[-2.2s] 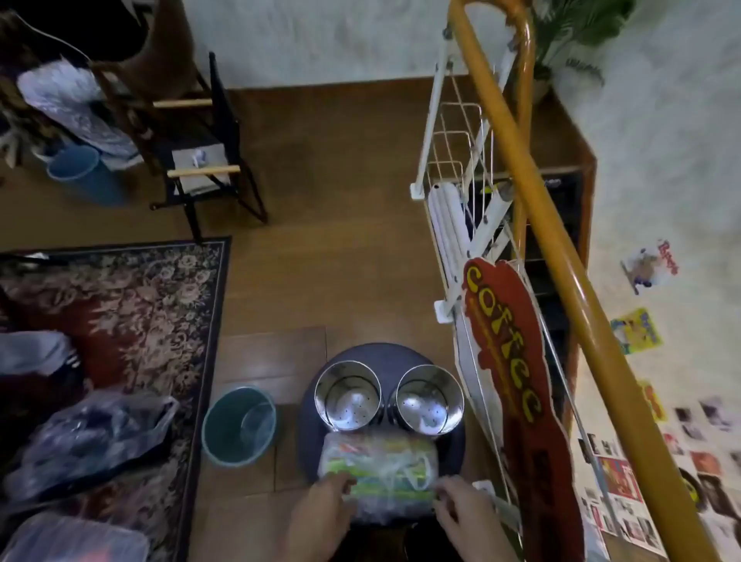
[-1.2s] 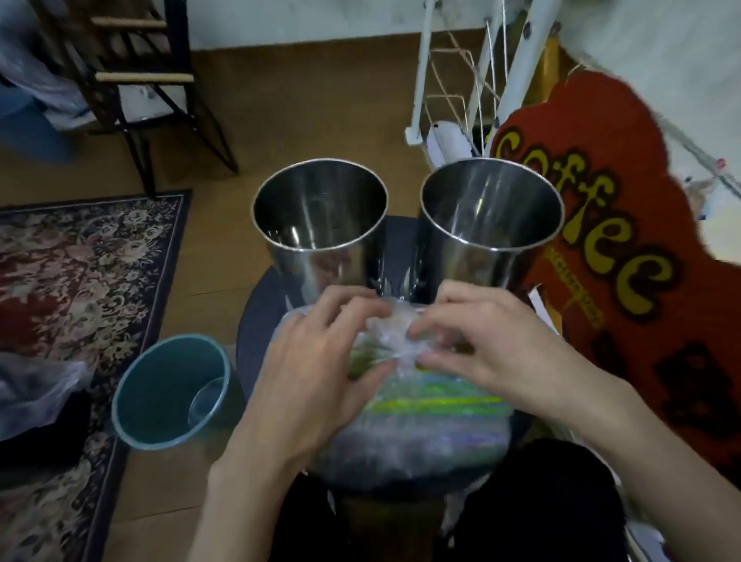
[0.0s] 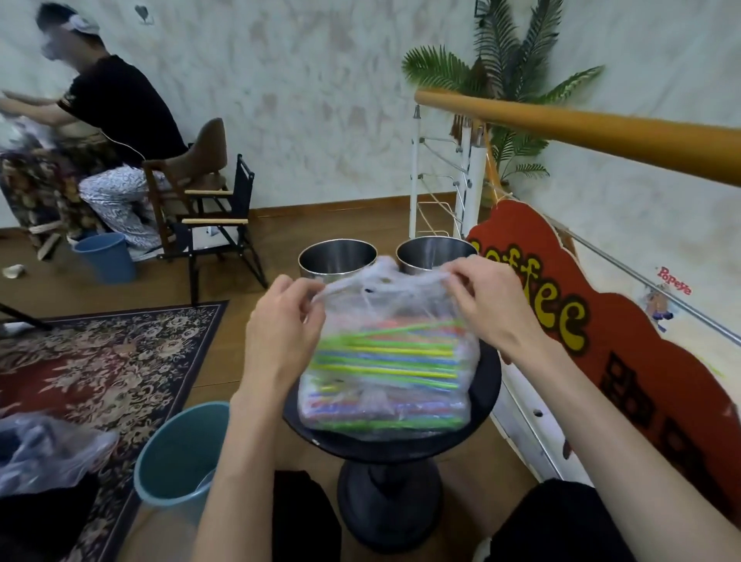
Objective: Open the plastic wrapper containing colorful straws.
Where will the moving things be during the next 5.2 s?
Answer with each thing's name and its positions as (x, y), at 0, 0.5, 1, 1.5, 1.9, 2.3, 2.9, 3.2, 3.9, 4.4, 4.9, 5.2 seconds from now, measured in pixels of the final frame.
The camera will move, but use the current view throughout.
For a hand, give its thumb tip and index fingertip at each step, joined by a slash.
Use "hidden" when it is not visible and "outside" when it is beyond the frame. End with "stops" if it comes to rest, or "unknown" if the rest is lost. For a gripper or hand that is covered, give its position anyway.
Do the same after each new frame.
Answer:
clear plastic bag (straw wrapper): (386, 413) (386, 413) (386, 413) (366, 404) (430, 436) (496, 325) (376, 343) (398, 360) (404, 363) (404, 363) (393, 352) (396, 364)
bundle of colorful straws: (386, 414) (386, 414) (386, 414) (360, 409) (430, 446) (496, 338) (382, 355) (403, 373) (403, 378) (404, 378) (394, 374) (396, 377)
clear plastic bag of colorful straws: (390, 336) (390, 329) (380, 334) (382, 317) (367, 338) (369, 373) (350, 403) stops
left hand: (321, 296)/(324, 287) (357, 315)/(363, 294) (401, 332)/(380, 322) (380, 296)/(363, 280) (377, 322)/(372, 307) (413, 386)/(396, 317) (292, 325)/(298, 309) (389, 338)/(387, 309) (387, 339)/(386, 327) (396, 336)/(381, 326) (333, 325)/(358, 274) (380, 304)/(376, 299)
right hand: (450, 275)/(442, 276) (434, 311)/(424, 313) (439, 312)/(441, 285) (369, 415)/(374, 357) (441, 412)/(439, 403) (495, 297)/(502, 284) (415, 333)/(391, 325) (406, 341)/(382, 303) (420, 332)/(413, 324) (412, 330)/(421, 316) (467, 304)/(441, 275) (411, 317)/(419, 305)

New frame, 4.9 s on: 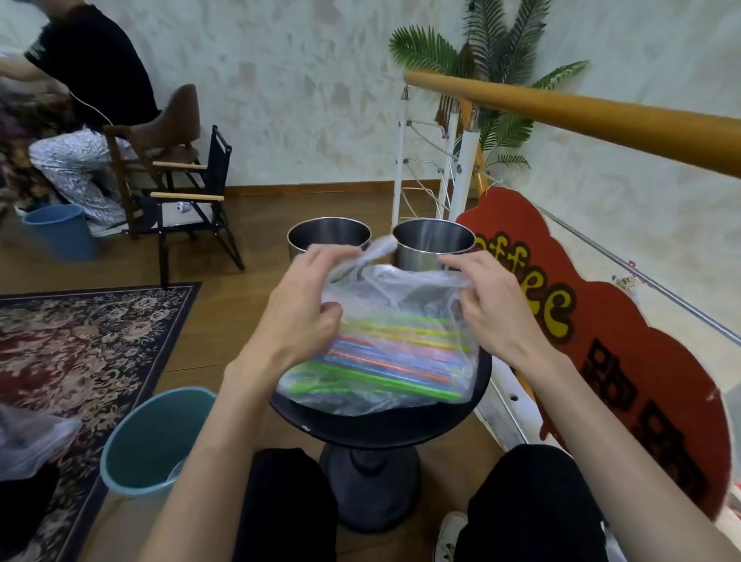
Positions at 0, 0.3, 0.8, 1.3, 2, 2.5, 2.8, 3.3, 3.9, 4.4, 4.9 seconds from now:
clear plastic bag (straw wrapper): (391, 336) (393, 348) (397, 357) (416, 327) (370, 268) (364, 272) (370, 257) (370, 269) (367, 275) stops
bundle of colorful straws: (391, 359) (393, 362) (397, 370) (416, 342) (379, 278) (370, 284) (366, 276) (363, 281) (361, 286) (356, 288) (354, 288)
left hand: (329, 307)/(357, 254) (380, 286)/(374, 281) (380, 317)/(390, 296) (404, 379)/(383, 259) (400, 274)/(381, 237) (391, 292)/(375, 265) (391, 284)/(370, 222) (388, 289)/(361, 234) (395, 296)/(358, 235) (378, 300)/(345, 239) (380, 301)/(346, 241)
right hand: (468, 288)/(441, 258) (411, 300)/(419, 288) (462, 305)/(446, 285) (460, 300)/(438, 268) (423, 222)/(414, 203) (404, 218)/(406, 165) (412, 174)/(416, 178) (422, 203)/(404, 208) (410, 231)/(382, 223) (398, 274)/(402, 275) (409, 232)/(400, 219)

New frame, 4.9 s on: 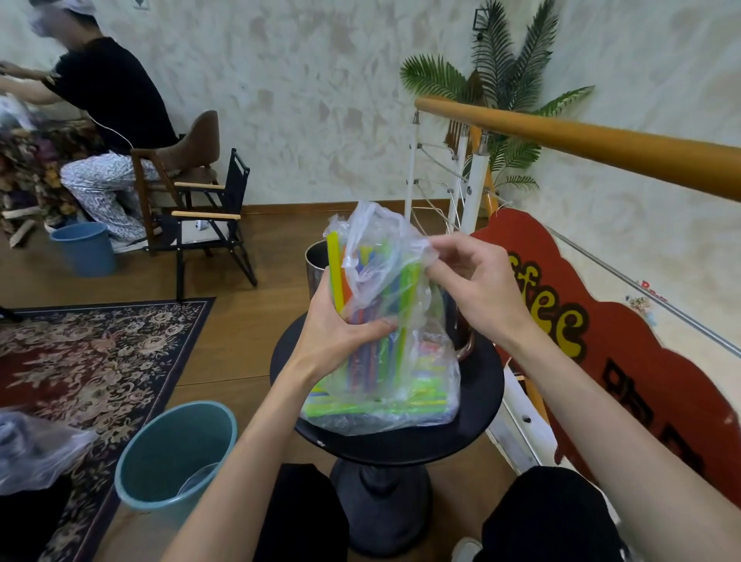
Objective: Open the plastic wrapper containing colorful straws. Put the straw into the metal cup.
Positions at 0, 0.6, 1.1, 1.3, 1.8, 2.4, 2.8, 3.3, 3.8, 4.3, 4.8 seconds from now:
clear plastic bag (straw wrapper): (377, 295) (384, 304) (390, 320) (386, 344) (380, 351) (376, 357) (368, 347) (375, 340) (400, 332) (514, 327) (552, 288)
bundle of colorful straws: (370, 306) (370, 308) (368, 307) (372, 306) (369, 309) (371, 305) (371, 296) (390, 287) (416, 280) (530, 270) (530, 245)
left hand: (395, 319)/(363, 261) (397, 320)/(370, 270) (393, 324)/(366, 274) (393, 329)/(370, 278) (386, 337)/(376, 296) (386, 350)/(374, 305) (379, 336)/(373, 309) (355, 327)/(378, 303) (380, 286)/(383, 300) (486, 297)/(504, 291) (512, 266)/(488, 260)
right hand: (424, 253)/(416, 241) (432, 271)/(420, 226) (429, 274)/(433, 281) (402, 327)/(406, 312) (418, 298)/(412, 328) (410, 310)/(396, 301) (363, 345)/(370, 285) (376, 321)/(387, 274) (381, 333)/(402, 278) (540, 300)/(546, 277) (519, 288)/(522, 241)

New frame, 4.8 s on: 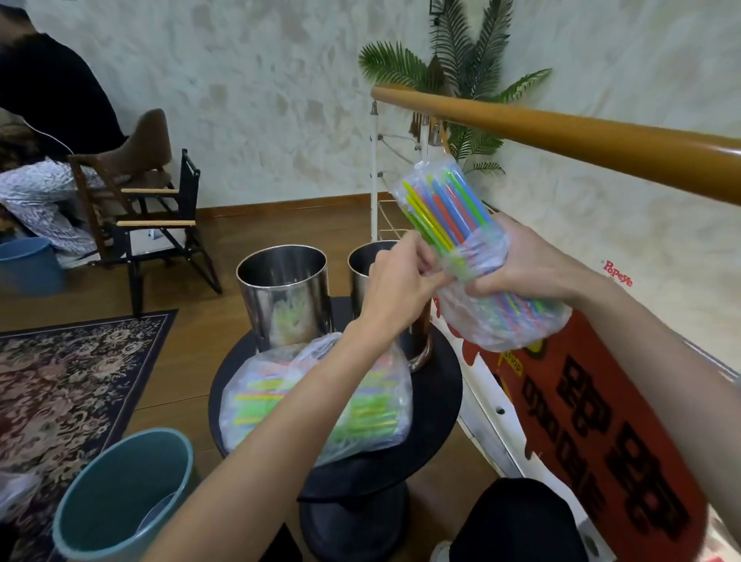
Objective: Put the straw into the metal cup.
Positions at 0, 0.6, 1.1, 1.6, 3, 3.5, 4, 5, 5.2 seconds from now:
clear plastic bag (straw wrapper): (498, 292) (502, 265) (466, 254) (461, 242) (451, 240) (438, 250) (493, 196) (518, 342) (463, 361)
bundle of colorful straws: (472, 246) (475, 244) (440, 242) (434, 249) (407, 245) (401, 250) (416, 252) stops
left hand: (457, 269)/(430, 265) (443, 289)/(416, 197) (418, 279)/(397, 227) (419, 299)/(393, 260) (384, 264)/(381, 290) (381, 268)/(380, 283) (384, 269)/(391, 268) (395, 290)/(365, 228) (411, 383)/(388, 266)
right hand: (464, 294)/(466, 242) (493, 277)/(469, 255) (438, 263)/(417, 225) (432, 255)/(410, 199) (429, 248)/(413, 178) (417, 259)/(403, 186) (478, 202)/(470, 140) (534, 308)/(532, 305) (471, 312)/(477, 320)

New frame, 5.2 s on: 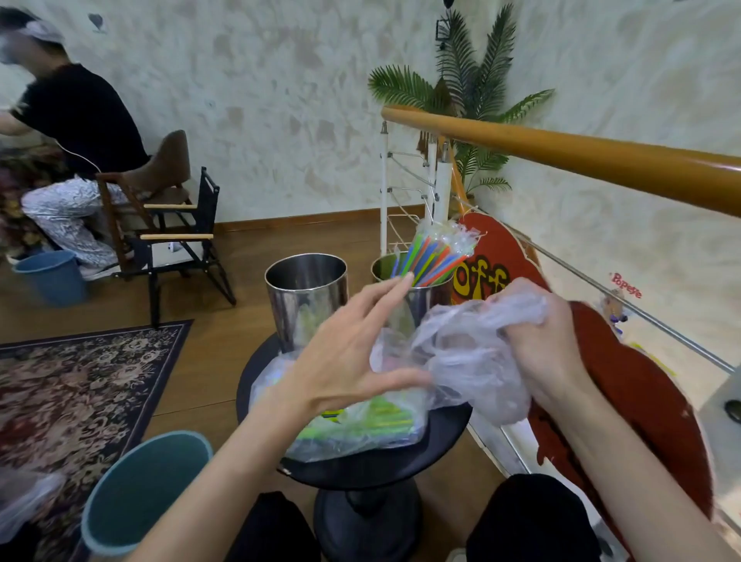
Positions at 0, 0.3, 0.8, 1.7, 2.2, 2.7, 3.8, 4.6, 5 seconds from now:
clear plastic bag (straw wrapper): (477, 353) (407, 369) (374, 353) (362, 352) (342, 335) (348, 365) (349, 354) hidden hidden
clear plastic bag of colorful straws: (347, 417) (347, 417) (347, 417) (351, 411) (363, 440) (364, 446) (374, 414) (345, 346) (343, 348)
left hand: (430, 372)/(408, 269) (406, 370)/(412, 306) (360, 364)/(371, 316) (365, 371)/(348, 321) (360, 463)/(366, 388) (341, 393)/(343, 379) (373, 489)/(357, 363) (354, 356)/(343, 326) (379, 376)/(355, 318)
right hand: (483, 312)/(489, 317) (394, 350)/(382, 347) (356, 356)/(363, 337) (385, 343)/(378, 334) (369, 334)/(361, 318) (364, 364)/(357, 356) (404, 397)/(422, 377) (342, 310)/(355, 261) (344, 317)/(351, 298)

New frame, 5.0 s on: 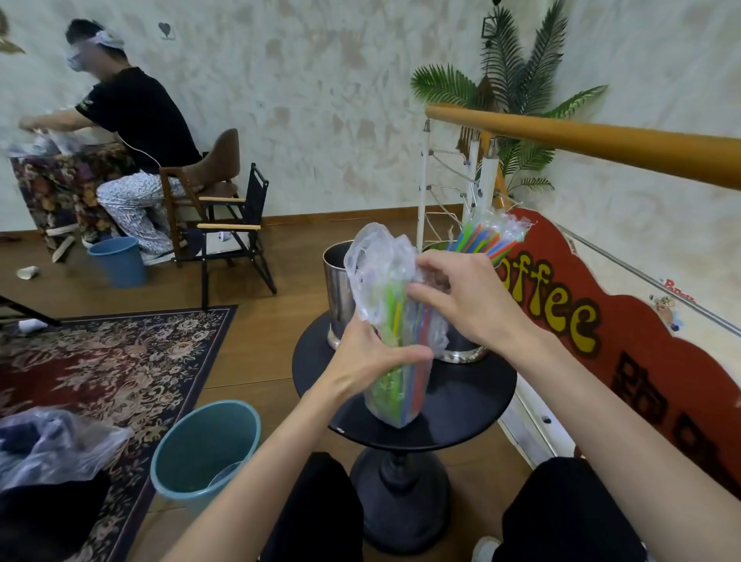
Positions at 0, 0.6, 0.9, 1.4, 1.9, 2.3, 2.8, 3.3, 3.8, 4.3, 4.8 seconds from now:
clear plastic bag of colorful straws: (394, 324) (387, 325) (391, 327) (389, 324) (392, 326) (391, 323) (391, 327) (395, 329) (398, 332) (399, 331) (401, 349)
left hand: (433, 344)/(410, 294) (404, 338)/(390, 303) (407, 337)/(392, 302) (412, 342)/(384, 298) (417, 339)/(391, 303) (411, 333)/(384, 296) (416, 343)/(387, 299) (420, 344)/(390, 302) (423, 354)/(387, 299) (411, 347)/(384, 305) (408, 335)/(398, 315)
right hand: (404, 290)/(410, 274) (419, 267)/(413, 262) (439, 288)/(451, 290) (452, 274)/(431, 287) (435, 317)/(436, 318) (438, 305)/(439, 298) (434, 345)/(445, 346) (453, 306)/(444, 282) (422, 328)/(432, 310) (454, 287)/(438, 281) (341, 313)/(357, 294)

